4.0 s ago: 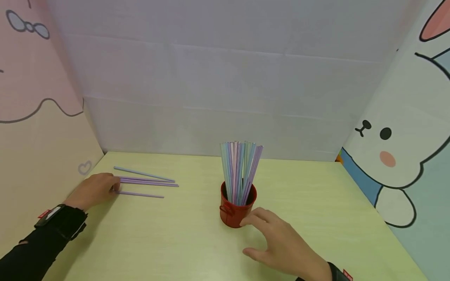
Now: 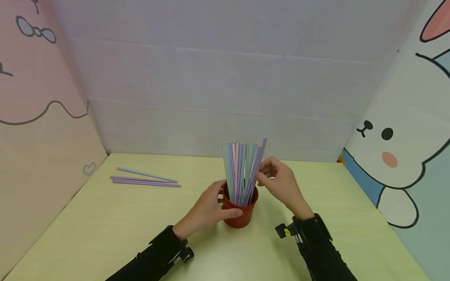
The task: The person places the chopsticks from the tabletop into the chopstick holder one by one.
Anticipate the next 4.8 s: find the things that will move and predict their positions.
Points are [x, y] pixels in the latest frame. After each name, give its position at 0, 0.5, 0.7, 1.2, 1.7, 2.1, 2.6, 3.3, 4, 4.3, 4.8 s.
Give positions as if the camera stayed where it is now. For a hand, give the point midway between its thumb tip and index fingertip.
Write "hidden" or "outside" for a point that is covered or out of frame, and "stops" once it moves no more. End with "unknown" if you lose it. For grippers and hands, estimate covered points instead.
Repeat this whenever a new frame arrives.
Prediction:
purple plastic straw: [146, 184] [146, 184] [146, 184] [146, 184] [146, 184] [146, 190] [167, 202] [227, 235] [262, 231] [253, 213] [273, 160]
left hand: [237, 195] [231, 197] [211, 188] [147, 182] [129, 188] [127, 194] [136, 205] [195, 234] [226, 229] [222, 190] [234, 194]
right hand: [256, 173] [260, 174] [261, 175] [249, 217] [252, 232] [251, 233] [251, 230] [228, 237] [237, 236] [248, 217] [269, 163]

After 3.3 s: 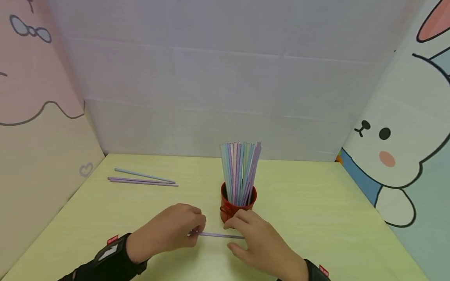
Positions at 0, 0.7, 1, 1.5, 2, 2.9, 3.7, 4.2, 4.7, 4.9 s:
purple plastic straw: [225, 236] [261, 231] [252, 213] [272, 160] [262, 162] [256, 176] [257, 175] hidden hidden hidden
purple plastic straw: [143, 183] [143, 183] [143, 183] [143, 183] [143, 183] [143, 183] [143, 183] [143, 183] [145, 189] [149, 191]
left hand: [193, 235] [225, 229] [220, 190] [232, 194] [236, 195] [236, 196] [160, 186] [132, 187] [128, 190] [127, 194]
right hand: [226, 238] [235, 236] [246, 218] [267, 163] [257, 162] [255, 180] [249, 200] [242, 228] stops

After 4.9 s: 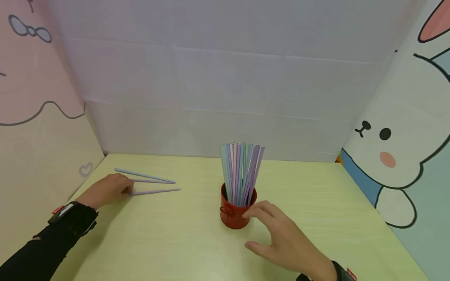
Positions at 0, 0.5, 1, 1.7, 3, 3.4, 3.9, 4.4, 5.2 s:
purple plastic straw: [149, 192] [177, 211] [220, 233] [250, 237] [261, 157] [250, 170] [247, 177] hidden hidden
left hand: [127, 194] [147, 213] [189, 233] [217, 235] [234, 195] [235, 195] [235, 196] [228, 195] [137, 182]
right hand: [244, 231] [244, 229] [230, 234] [231, 238] [256, 165] [247, 173] [244, 179] [247, 177] [246, 217]

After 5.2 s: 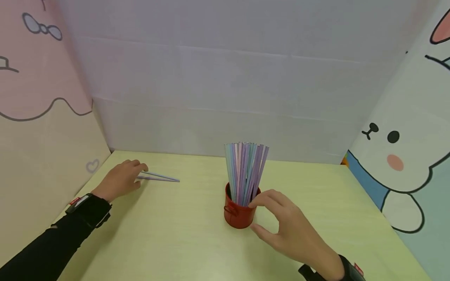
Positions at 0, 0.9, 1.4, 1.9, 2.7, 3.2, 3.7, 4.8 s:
purple plastic straw: [146, 178] [153, 186] [178, 200] [211, 222] [254, 230] [245, 222] [274, 161] [259, 175]
left hand: [143, 178] [133, 187] [149, 202] [182, 220] [221, 229] [224, 191] [232, 188] [239, 195]
right hand: [250, 216] [247, 227] [246, 225] [238, 225] [234, 230] [245, 224] [269, 168] [257, 180]

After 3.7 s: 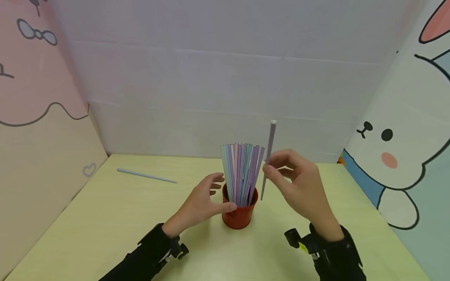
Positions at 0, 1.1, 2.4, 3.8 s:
purple plastic straw: [268, 160] [255, 175] hidden hidden
light blue plastic straw: [147, 176] [147, 176] [147, 176] [163, 191]
left hand: [229, 189] [236, 196] [164, 176] [141, 194]
right hand: [265, 168] [254, 180] [256, 197] [257, 223]

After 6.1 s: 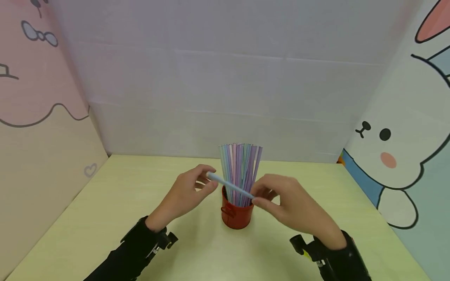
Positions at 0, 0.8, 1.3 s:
light blue plastic straw: [250, 195] [253, 167] [246, 175]
left hand: [217, 179] [233, 202] [234, 203]
right hand: [251, 202] [248, 177] [244, 185]

